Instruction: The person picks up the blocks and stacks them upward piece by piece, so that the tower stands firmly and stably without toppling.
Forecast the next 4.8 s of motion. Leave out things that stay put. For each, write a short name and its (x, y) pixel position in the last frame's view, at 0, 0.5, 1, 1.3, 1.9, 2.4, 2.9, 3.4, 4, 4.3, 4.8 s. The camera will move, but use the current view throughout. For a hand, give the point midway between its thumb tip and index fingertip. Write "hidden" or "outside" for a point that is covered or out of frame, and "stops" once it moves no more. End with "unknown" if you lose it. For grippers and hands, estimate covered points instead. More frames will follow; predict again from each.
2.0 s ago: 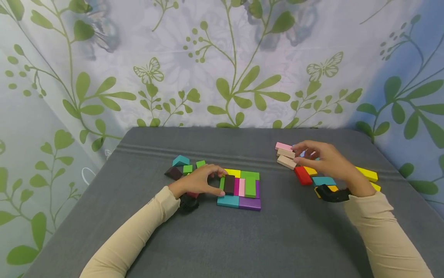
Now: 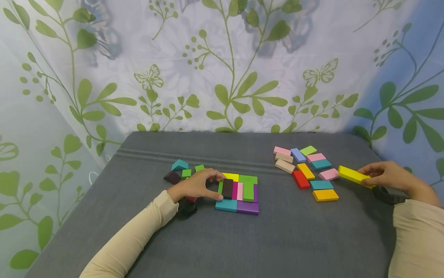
long yellow block: hidden (329, 165) (308, 165) (293, 168) (265, 178) (247, 181) (239, 182) stops

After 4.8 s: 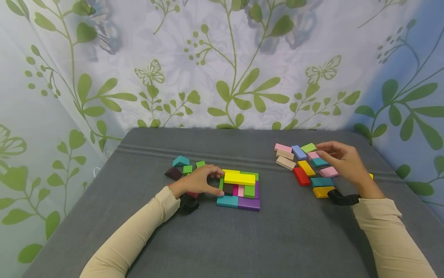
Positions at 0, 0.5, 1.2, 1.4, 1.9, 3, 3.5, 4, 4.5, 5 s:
long yellow block: (371, 176) (371, 176) (358, 172) (358, 171) (347, 161) (299, 159) (283, 166) (265, 173) (249, 183) (242, 187)
right hand: (320, 152) (374, 159) (369, 174) (370, 174) (356, 165) (309, 162) (293, 168) (274, 175) (260, 186) (253, 190)

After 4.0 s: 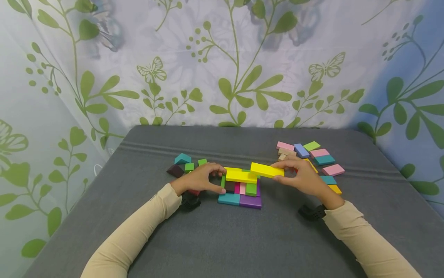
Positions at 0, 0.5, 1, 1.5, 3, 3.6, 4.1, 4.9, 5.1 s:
long yellow block: (267, 171) (251, 181) (244, 185) (242, 186) stops
red rectangular block: (304, 175) (304, 175) (304, 175) (304, 175) (304, 175) (304, 175) (304, 173) (272, 175) (262, 178)
right hand: (276, 174) (261, 184) (254, 188) (252, 190) (262, 184) (307, 170) (309, 174) (276, 176) (267, 179)

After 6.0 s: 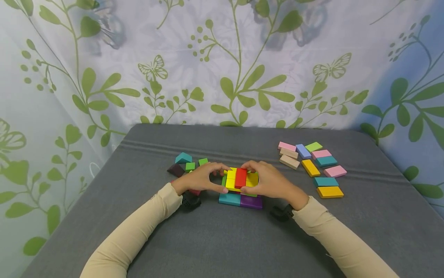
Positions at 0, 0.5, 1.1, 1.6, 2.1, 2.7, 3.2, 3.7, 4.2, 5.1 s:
natural wood block: (290, 161) (290, 161) (290, 161) (286, 164) (282, 167) (258, 173) (249, 180) stops
right hand: (245, 181) (243, 181) (285, 156) (292, 161) (287, 169) (264, 175) (254, 182) (254, 182) (260, 178) (326, 187)

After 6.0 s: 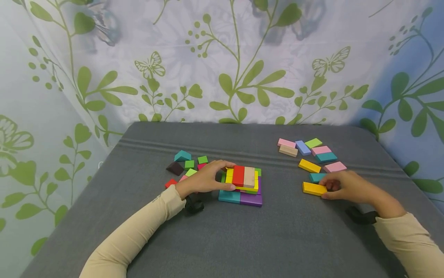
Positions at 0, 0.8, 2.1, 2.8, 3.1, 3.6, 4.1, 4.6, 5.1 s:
orange-yellow block: (315, 189) (274, 171) (244, 169) stops
teal rectangular block: (317, 178) (317, 178) (317, 178) (317, 178) (317, 178) (317, 178) (315, 180) (297, 175) (275, 178)
right hand: (325, 193) (284, 176) (254, 172) (270, 169) (293, 168) (326, 173) (325, 181) (306, 177) (284, 180)

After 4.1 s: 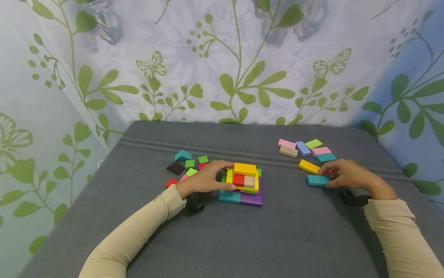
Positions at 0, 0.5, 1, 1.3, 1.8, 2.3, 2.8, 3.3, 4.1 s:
teal rectangular block: (318, 181) (299, 175) (277, 178) (268, 178) (266, 179) (267, 181) (255, 181) (247, 179) (245, 178)
left hand: (237, 176) (237, 176) (238, 176) (237, 175) (238, 172) (239, 168) (241, 168) (241, 166) (239, 175)
right hand: (326, 182) (307, 178) (285, 181) (275, 181) (274, 182) (274, 185) (263, 185) (256, 184) (256, 173)

